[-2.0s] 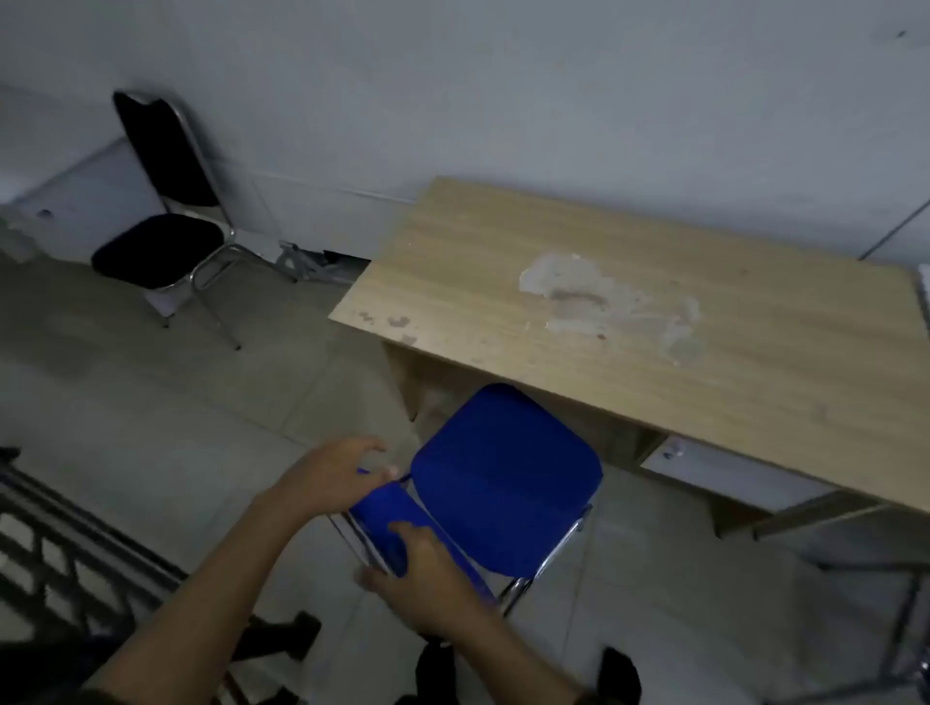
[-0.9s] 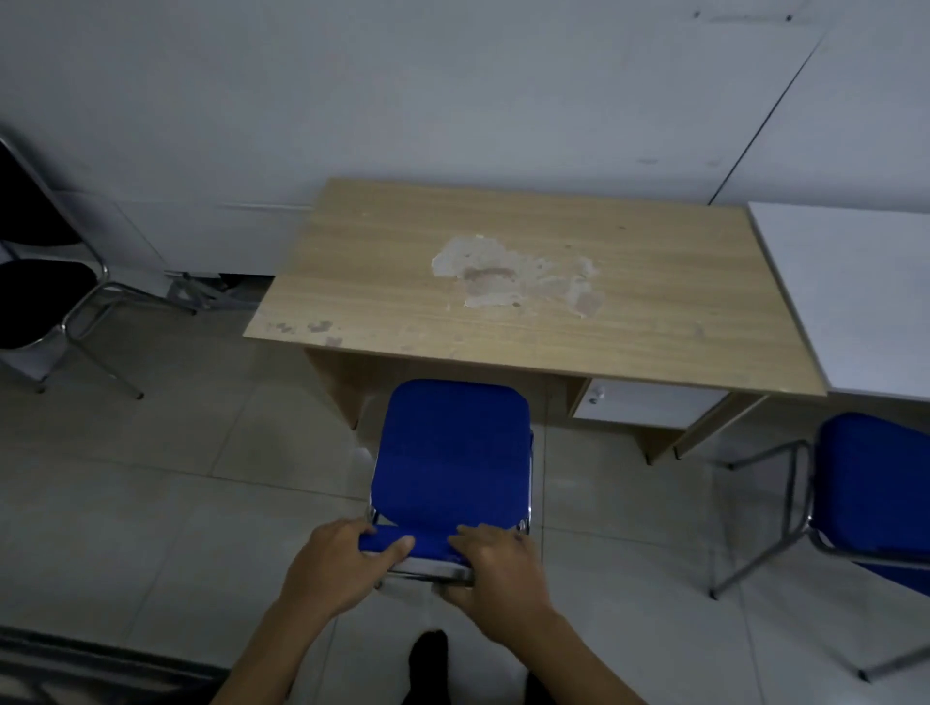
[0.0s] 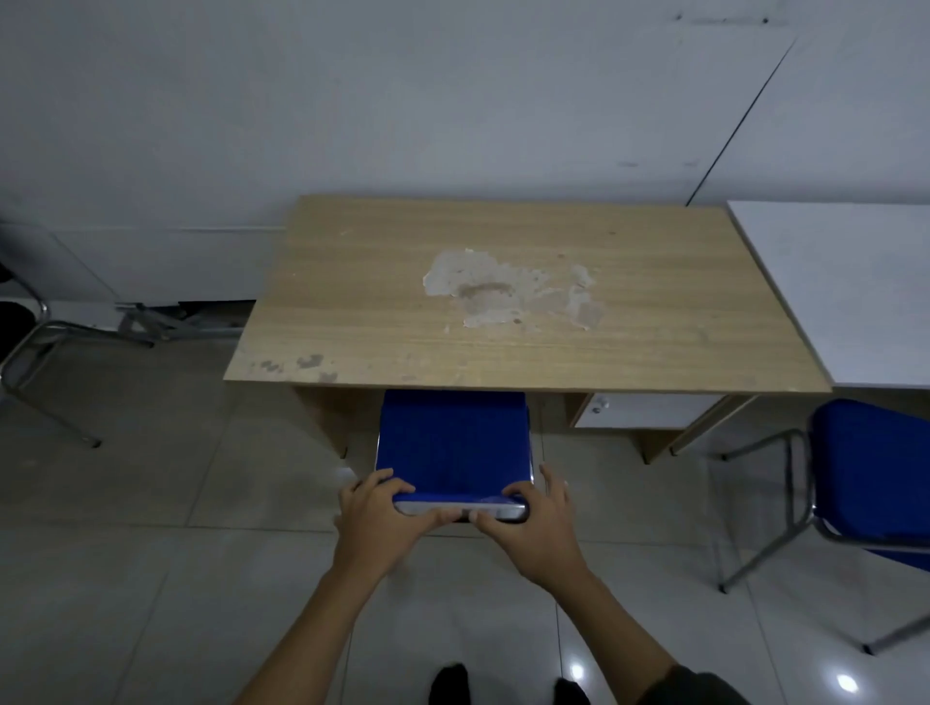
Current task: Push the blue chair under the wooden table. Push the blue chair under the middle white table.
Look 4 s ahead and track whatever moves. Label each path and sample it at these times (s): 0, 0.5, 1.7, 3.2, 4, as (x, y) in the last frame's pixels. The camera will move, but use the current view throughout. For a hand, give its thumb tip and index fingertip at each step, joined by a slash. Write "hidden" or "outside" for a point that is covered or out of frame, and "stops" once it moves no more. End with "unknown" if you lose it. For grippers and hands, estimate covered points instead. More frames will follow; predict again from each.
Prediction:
blue padded chair with chrome frame: (453, 455) (449, 424) (500, 416) stops
left hand: (454, 511)/(414, 493) (445, 422)/(408, 415) outside outside outside
right hand: (476, 516)/(499, 496) (464, 426)/(488, 418) outside outside outside

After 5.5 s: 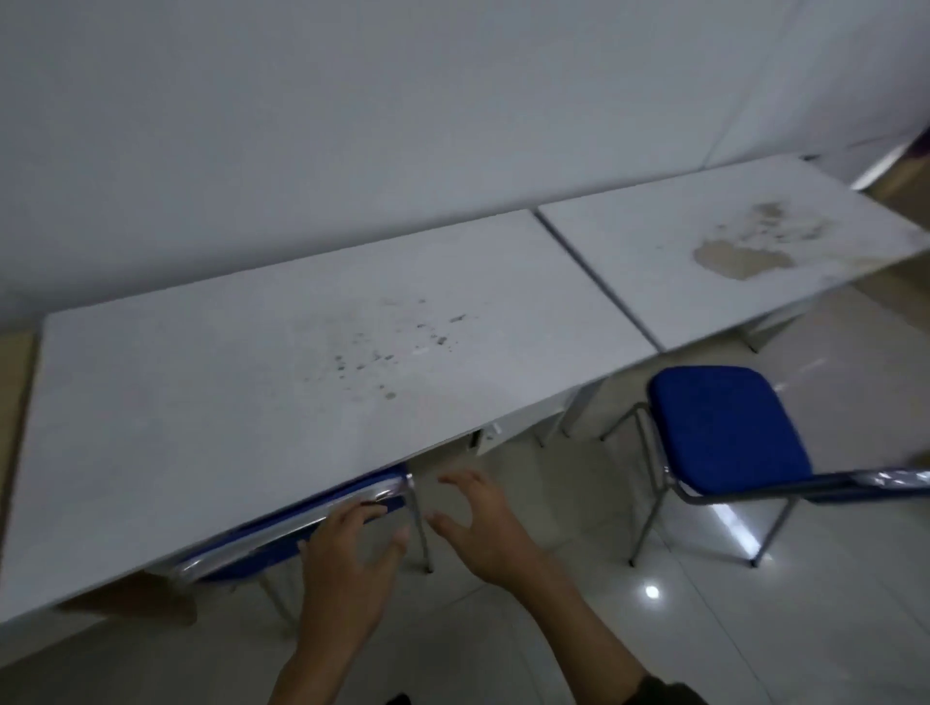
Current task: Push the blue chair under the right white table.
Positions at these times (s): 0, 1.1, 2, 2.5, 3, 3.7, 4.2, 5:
blue padded chair with chrome frame: (734, 443) (802, 440) (794, 442) (806, 421) (806, 435) (762, 398) (735, 375) (725, 359)
left hand: (407, 531)/(389, 514) outside outside outside outside outside/(882, 418) (858, 333)/(810, 354) (838, 293)/(793, 312)
right hand: (432, 514)/(438, 480) outside outside outside outside outside (923, 323)/(916, 323) (883, 289)/(871, 296)

